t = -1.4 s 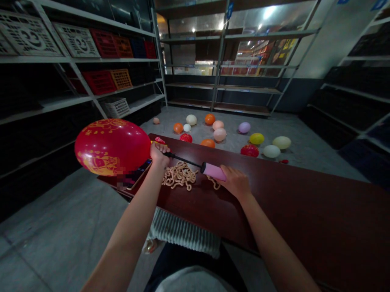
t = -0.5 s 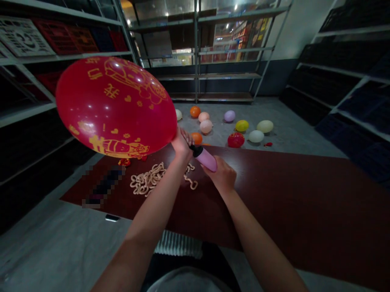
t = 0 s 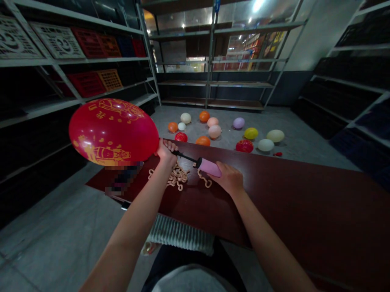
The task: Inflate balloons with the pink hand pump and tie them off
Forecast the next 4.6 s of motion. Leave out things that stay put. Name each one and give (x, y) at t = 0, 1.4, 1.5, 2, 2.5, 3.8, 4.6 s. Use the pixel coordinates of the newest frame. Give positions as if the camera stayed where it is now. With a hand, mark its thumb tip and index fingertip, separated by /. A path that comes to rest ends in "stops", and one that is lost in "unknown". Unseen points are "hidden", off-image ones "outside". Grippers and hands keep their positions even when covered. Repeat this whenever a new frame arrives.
red balloon with gold print: (114, 132) (128, 120) (118, 129) (87, 142) (123, 97) (93, 134) (133, 123)
pink hand pump: (207, 166) (214, 163) (212, 164) (206, 167) (220, 160) (210, 165) (215, 161)
left hand: (164, 138)/(165, 147) (178, 131)/(182, 141) (170, 133)/(174, 142) (145, 137)/(147, 145) (180, 116)/(188, 132) (151, 133)/(155, 142) (183, 129)/(188, 142)
right hand: (209, 173)/(216, 165) (213, 169)/(221, 162) (213, 171)/(220, 163) (210, 174)/(216, 165) (216, 167)/(224, 161) (212, 172)/(220, 165) (215, 168)/(223, 161)

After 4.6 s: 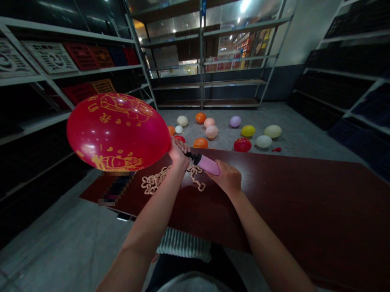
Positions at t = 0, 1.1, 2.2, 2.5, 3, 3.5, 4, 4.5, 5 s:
red balloon with gold print: (119, 132) (96, 127) (73, 158) (72, 151) (136, 127) (100, 133) (70, 170) (114, 138) (142, 146)
pink hand pump: (207, 164) (209, 164) (200, 171) (201, 168) (207, 163) (203, 166) (195, 174) (204, 166) (209, 169)
left hand: (172, 134)/(177, 146) (160, 127)/(167, 140) (137, 147)/(139, 155) (136, 140)/(141, 149) (179, 135)/(183, 145) (158, 138)/(162, 148) (130, 153)/(132, 162) (165, 136)/(171, 147) (182, 142)/(189, 156)
right hand: (208, 170)/(216, 162) (210, 171)/(217, 163) (202, 177)/(208, 168) (202, 174)/(209, 166) (208, 169)/(216, 162) (205, 173)/(211, 163) (197, 180)/(203, 170) (205, 173)/(211, 163) (205, 173)/(203, 159)

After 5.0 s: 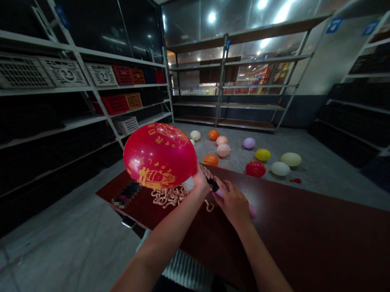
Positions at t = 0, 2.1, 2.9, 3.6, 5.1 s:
red balloon with gold print: (160, 156) (209, 139) (232, 157) (226, 159) (236, 159)
pink hand pump: (220, 189) (165, 174) stops
beige elastic band: (210, 206) (210, 206) (210, 206) (210, 206) (210, 179)
left hand: (196, 158)/(201, 172) (195, 180)/(194, 182) (221, 189)/(217, 197) (219, 196)/(217, 201) (210, 179)/(209, 178)
right hand: (216, 192)/(215, 178) (200, 181)/(196, 171) (223, 189)/(220, 187) (221, 194)/(216, 194) (226, 186)/(224, 185)

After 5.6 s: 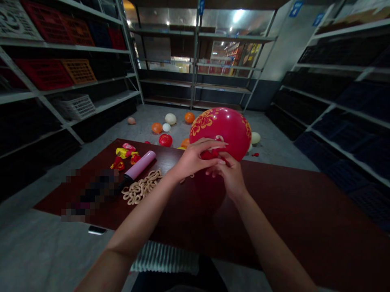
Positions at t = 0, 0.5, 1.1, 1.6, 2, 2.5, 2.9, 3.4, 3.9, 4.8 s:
red balloon with gold print: (221, 135) (207, 121) (207, 122) (210, 125) (214, 110) (224, 126) (202, 120) (214, 131) (218, 117) (223, 103)
beige elastic band: (218, 139) (209, 130) (210, 137) (209, 134) (200, 133) (207, 134) (223, 143) (218, 140) (218, 137) (217, 145)
left hand: (221, 161)/(226, 145) (209, 138)/(215, 131) (208, 140)/(212, 140) (200, 125)/(204, 127) (197, 121)/(201, 127) (198, 122)/(202, 126) (223, 147)/(223, 148) (212, 136)/(211, 139) (209, 132)/(207, 137) (211, 139)/(213, 140)
right hand: (214, 158)/(214, 156) (205, 135)/(203, 133) (210, 134)/(204, 132) (221, 131)/(223, 146) (189, 151)/(195, 150) (208, 140)/(219, 145) (233, 130)/(242, 140) (222, 137)/(232, 143) (233, 125)/(232, 145) (220, 145)/(218, 148)

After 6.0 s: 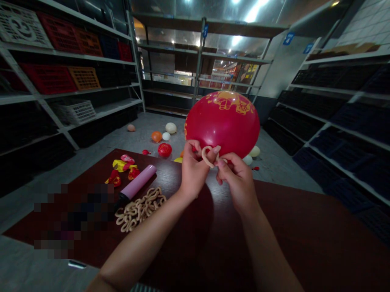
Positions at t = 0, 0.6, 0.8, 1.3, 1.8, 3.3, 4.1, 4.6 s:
red balloon with gold print: (222, 127) (227, 128) (237, 125) (233, 128) (224, 144) (237, 106) (243, 119) (255, 111)
beige elastic band: (208, 157) (217, 144) (220, 146) (224, 150) (221, 152) (235, 160) (213, 154) (215, 156)
left hand: (221, 147)/(206, 150) (228, 158)/(230, 143) (228, 159)/(232, 153) (229, 158)/(227, 158) (225, 155)/(223, 163) (233, 161)/(236, 157) (208, 138)/(211, 146) (219, 147)/(223, 149)
right hand: (219, 159)/(217, 164) (231, 156)/(229, 160) (231, 159)/(230, 159) (234, 161)/(229, 158) (230, 163)/(224, 159) (232, 159)/(227, 159) (224, 158)/(217, 160) (227, 157)/(219, 160)

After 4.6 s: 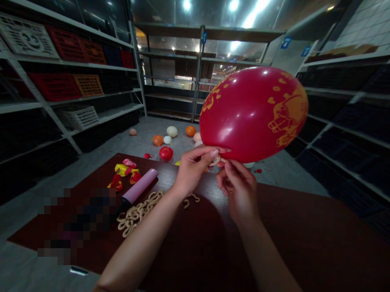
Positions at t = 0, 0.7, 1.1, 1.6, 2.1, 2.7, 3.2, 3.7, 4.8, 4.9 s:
red balloon with gold print: (253, 114) (267, 105) (249, 120) (232, 118) (218, 112) (230, 26) stops
pink hand pump: (138, 187) (138, 187) (138, 187) (138, 187) (138, 187) (138, 187) (138, 187) (137, 191) (191, 193) (193, 192)
beige elastic band: (215, 160) (200, 157) (212, 160) (209, 157) (210, 149) hidden hidden hidden hidden hidden
left hand: (218, 151)/(222, 153) (190, 135)/(197, 139) (209, 145)/(211, 141) (196, 139)/(201, 149) (203, 139)/(208, 147) (233, 103)/(227, 97) (145, 172)/(150, 169) (132, 201)/(127, 186) (149, 185)/(149, 175) (144, 179)/(140, 173)
right hand: (226, 161)/(218, 164) (216, 164)/(211, 174) (224, 162)/(217, 170) (226, 159)/(224, 169) (258, 153)/(245, 156) (291, 157)/(270, 158) (206, 190)/(202, 190) unknown

